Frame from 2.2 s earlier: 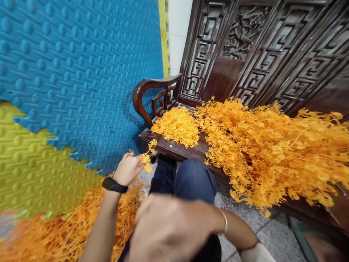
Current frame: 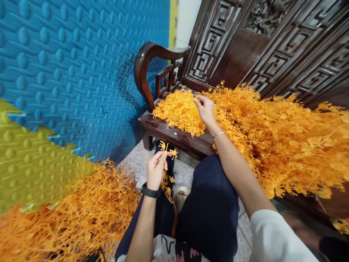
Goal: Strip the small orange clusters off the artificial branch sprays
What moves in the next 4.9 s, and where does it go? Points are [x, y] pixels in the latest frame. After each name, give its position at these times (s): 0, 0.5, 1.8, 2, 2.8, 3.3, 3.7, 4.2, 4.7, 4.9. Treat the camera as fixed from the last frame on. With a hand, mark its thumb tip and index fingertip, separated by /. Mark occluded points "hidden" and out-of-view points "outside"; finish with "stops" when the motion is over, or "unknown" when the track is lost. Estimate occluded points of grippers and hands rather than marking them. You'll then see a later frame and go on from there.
orange artificial branch spray: [166, 166] [171, 166] [178, 167] [178, 167] [175, 168] [173, 166] [172, 174] [173, 164] [170, 156] [172, 157]
left hand: [167, 153]/[171, 156] [174, 155]/[177, 158] [179, 154]/[182, 161] [179, 154]/[181, 160] [174, 152]/[177, 154] [175, 152]/[178, 155] [171, 152]/[175, 157] [171, 155]/[171, 144] [174, 152]/[166, 144] [174, 152]/[170, 151]
right hand: [195, 95]/[194, 95] [195, 96]/[196, 88] [193, 101]/[191, 103] [191, 103]/[191, 101] [193, 103]/[192, 102] [176, 151]/[180, 153] [186, 109]/[184, 112] [193, 101]/[192, 100] [172, 154]/[176, 154] [175, 149]/[180, 150]

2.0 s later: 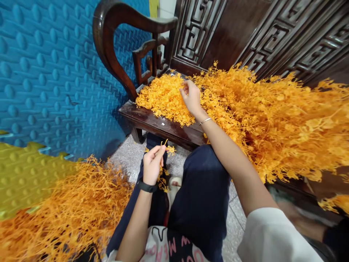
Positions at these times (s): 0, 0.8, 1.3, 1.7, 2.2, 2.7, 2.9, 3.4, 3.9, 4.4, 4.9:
orange artificial branch spray: [165, 162] [161, 162] [159, 161] [156, 170] [158, 159] [155, 150] [157, 150] [159, 163] [158, 154] [158, 154] [161, 160]
left hand: [165, 147]/[168, 153] [159, 145]/[163, 147] [161, 145]/[165, 148] [154, 145]/[160, 150] [155, 148]/[155, 137] [159, 146]/[151, 137] [159, 146]/[156, 144] [158, 147]/[154, 149] [156, 145]/[153, 145] [157, 145]/[154, 147] [159, 143]/[157, 147]
right hand: [179, 88]/[180, 86] [180, 87]/[179, 87] [162, 144]/[167, 146] [171, 95]/[171, 99] [179, 84]/[179, 84] [158, 147]/[163, 147] [160, 141]/[167, 142] [168, 109]/[173, 114] [179, 91]/[182, 80] [158, 146]/[165, 147] [159, 133]/[163, 136]

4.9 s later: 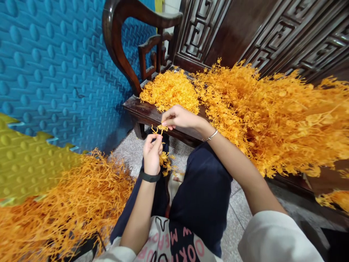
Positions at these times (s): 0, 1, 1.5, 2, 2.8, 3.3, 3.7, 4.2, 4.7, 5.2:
orange artificial branch spray: [164, 151] [139, 151] [145, 155] [150, 150] [152, 145] [153, 153] [158, 148] [153, 177] [149, 156] [138, 147]
left hand: [163, 136]/[160, 140] [134, 136]/[131, 141] [136, 136]/[132, 141] [147, 140]/[145, 129] [153, 138]/[144, 131] [160, 135]/[160, 141] [159, 126]/[159, 134] [161, 153]/[159, 159] [150, 144]/[152, 136] [141, 140]/[138, 132]
right hand: [162, 126]/[167, 129] [127, 131]/[134, 129] [142, 101]/[144, 107] [189, 86]/[189, 78] [154, 137]/[156, 136] [158, 129]/[159, 129] [157, 116]/[160, 119] [226, 81]/[225, 87] [185, 92]/[183, 88] [141, 139]/[144, 139]

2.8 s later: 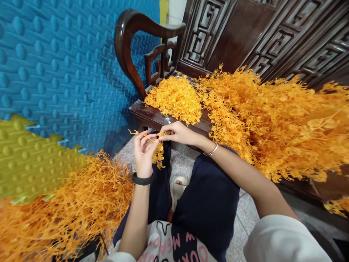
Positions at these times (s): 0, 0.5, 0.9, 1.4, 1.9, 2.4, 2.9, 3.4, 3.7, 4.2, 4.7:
orange artificial branch spray: [156, 147] [158, 155] [163, 150] [157, 179] [153, 157] [144, 149] [149, 148] [155, 151] [156, 153] [167, 155] [162, 158]
left hand: [158, 141]/[149, 133] [165, 137]/[164, 143] [164, 129]/[164, 136] [165, 155]/[163, 161] [155, 146]/[157, 138] [146, 142]/[143, 134] [146, 141]/[146, 148] [154, 142]/[150, 133] [151, 140]/[145, 131] [166, 146]/[160, 140] [161, 142]/[162, 144]
right hand: [159, 140]/[160, 139] [162, 132]/[164, 132] [162, 120]/[164, 122] [228, 87]/[227, 91] [188, 97]/[186, 93] [146, 141]/[149, 142] [165, 115]/[165, 118] [185, 95]/[187, 85] [160, 157]/[165, 151] [154, 144]/[160, 140] [184, 82]/[186, 86]

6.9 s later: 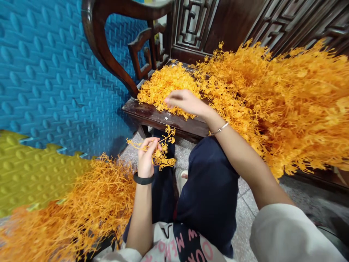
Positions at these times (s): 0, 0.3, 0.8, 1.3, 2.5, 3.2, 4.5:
orange artificial branch spray: [162, 150] [160, 151] [158, 154] [159, 150] [154, 145] [149, 148] [155, 149]
left hand: [158, 140]/[160, 140] [154, 139]/[157, 139] [163, 144]/[157, 140] [161, 141]/[159, 142] [157, 140]/[159, 145] [150, 140]/[153, 149] [158, 140]/[159, 148]
right hand: [165, 103]/[165, 104] [166, 146]/[156, 137] [165, 139]/[165, 140] [151, 135]/[152, 132] [156, 141]/[163, 139] [152, 100]/[157, 107] [153, 104]/[158, 105]

